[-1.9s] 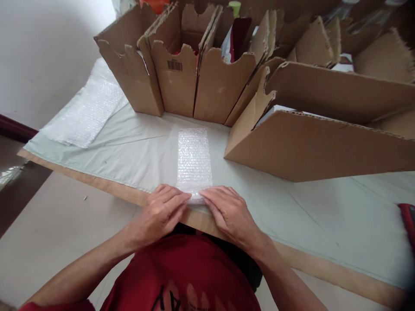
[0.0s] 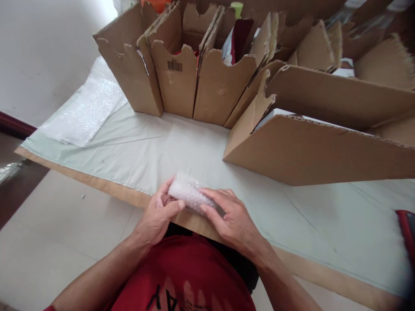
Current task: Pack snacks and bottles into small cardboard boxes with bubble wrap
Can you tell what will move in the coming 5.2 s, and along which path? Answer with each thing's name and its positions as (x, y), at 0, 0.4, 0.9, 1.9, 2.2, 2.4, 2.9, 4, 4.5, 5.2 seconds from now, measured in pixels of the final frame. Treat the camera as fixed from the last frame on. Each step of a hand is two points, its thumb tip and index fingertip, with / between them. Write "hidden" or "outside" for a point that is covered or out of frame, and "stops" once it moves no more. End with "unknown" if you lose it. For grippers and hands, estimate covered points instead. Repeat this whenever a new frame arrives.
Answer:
bubble wrap sheet: (190, 193) (216, 203) outside (290, 115) (269, 119) (269, 119) (182, 148) hidden hidden hidden
cardboard box holding a white carton: (319, 134) (319, 134) (319, 134) (319, 134) (319, 134) (325, 144) (240, 154) outside outside outside
left hand: (185, 199)/(181, 176) (208, 203)/(203, 173) (274, 137)/(296, 123) (258, 158)/(259, 108) (242, 163)/(246, 132) (258, 159)/(254, 124) (189, 186)/(178, 159) (335, 287)/(395, 241) (350, 242)/(413, 209) (341, 174)/(356, 139)
right hand: (205, 201)/(197, 189) (235, 218)/(230, 203) outside (270, 114)/(266, 118) unknown

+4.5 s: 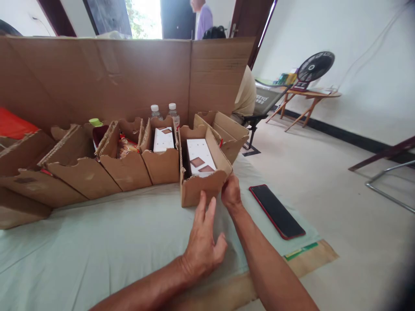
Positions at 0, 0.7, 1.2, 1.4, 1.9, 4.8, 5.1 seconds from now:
bubble wrap sheet: hidden hidden hidden hidden hidden outside (117, 252)
cardboard box holding a white carton: (203, 166) (198, 149) (199, 147) (202, 146) (190, 137) stops
left hand: (219, 237)/(215, 198) (194, 189)/(185, 167) (189, 167)/(185, 155) (189, 166)/(186, 154) (174, 247)/(184, 229) (26, 290)/(35, 292) outside/(121, 300)

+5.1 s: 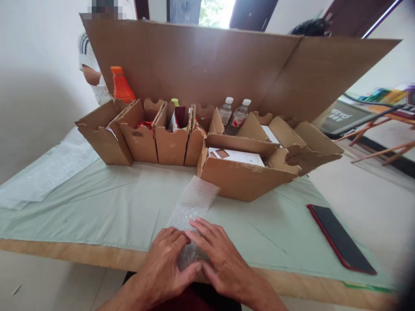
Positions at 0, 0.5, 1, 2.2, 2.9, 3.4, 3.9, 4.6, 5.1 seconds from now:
bubble wrap sheet: (192, 212) (185, 230) (182, 221) (181, 214) (177, 216) (203, 238) (317, 157) (274, 162) (269, 167)
left hand: (195, 258)/(195, 246) (155, 264)/(174, 238) (165, 240)/(169, 233) (168, 225)/(170, 213) (164, 223)/(162, 211) (191, 242)/(196, 230) (202, 235)/(209, 222) (206, 238)/(212, 231) (206, 238)/(212, 232)
right hand: (206, 255)/(186, 231) (198, 239)/(191, 242) (193, 254)/(197, 221) (189, 239)/(181, 231) (190, 222)/(184, 213) (215, 249)/(213, 225) (345, 164)/(334, 160) (278, 156)/(271, 158) (274, 163)/(270, 161)

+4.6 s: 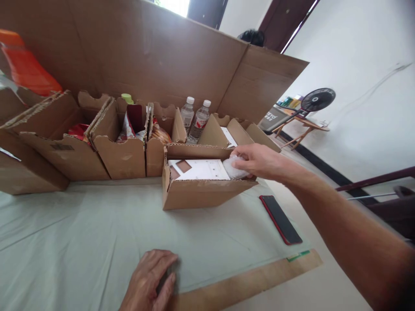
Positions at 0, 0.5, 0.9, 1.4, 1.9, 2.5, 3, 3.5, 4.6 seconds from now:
bubble wrap sheet: (235, 168) (231, 172) (232, 178) (234, 186) (229, 205) (243, 218) (221, 210) hidden hidden
cardboard box holding a white carton: (204, 178) (204, 178) (204, 178) (208, 186) (203, 197) (228, 202) (221, 183) (204, 156) (203, 140)
left hand: (174, 271)/(180, 259) (174, 271)/(180, 260) (159, 267)/(166, 253) (186, 213)/(173, 187) (154, 248)/(143, 212) (186, 217)/(176, 191) (197, 233)/(192, 197) (183, 217)/(179, 195) (184, 217)/(185, 195)
right hand: (238, 162)/(232, 164) (234, 168)/(231, 165) (263, 157)/(256, 157) (230, 206)/(229, 204) (224, 226)/(226, 225) (242, 242)/(243, 227) (220, 219)/(222, 222) (204, 186)/(209, 191) (170, 155)/(166, 140)

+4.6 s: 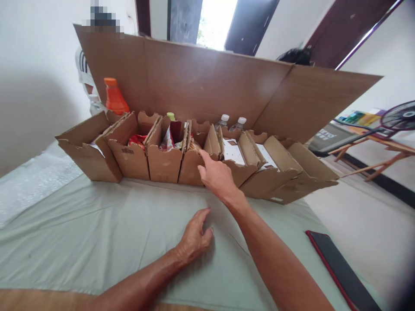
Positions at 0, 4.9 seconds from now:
left hand: (209, 232)/(213, 209) (54, 148)/(47, 144)

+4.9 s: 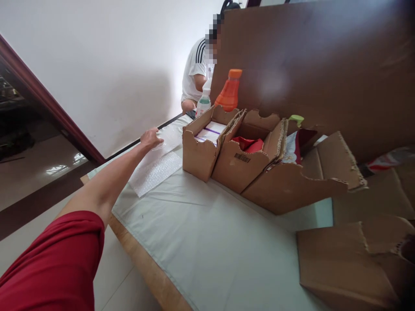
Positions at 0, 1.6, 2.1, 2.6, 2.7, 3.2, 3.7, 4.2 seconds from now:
bubble wrap sheet: (162, 143) (102, 101) (149, 197) outside outside outside (259, 278) (259, 273)
left hand: (162, 137)/(158, 133) (73, 42)/(88, 37) unknown

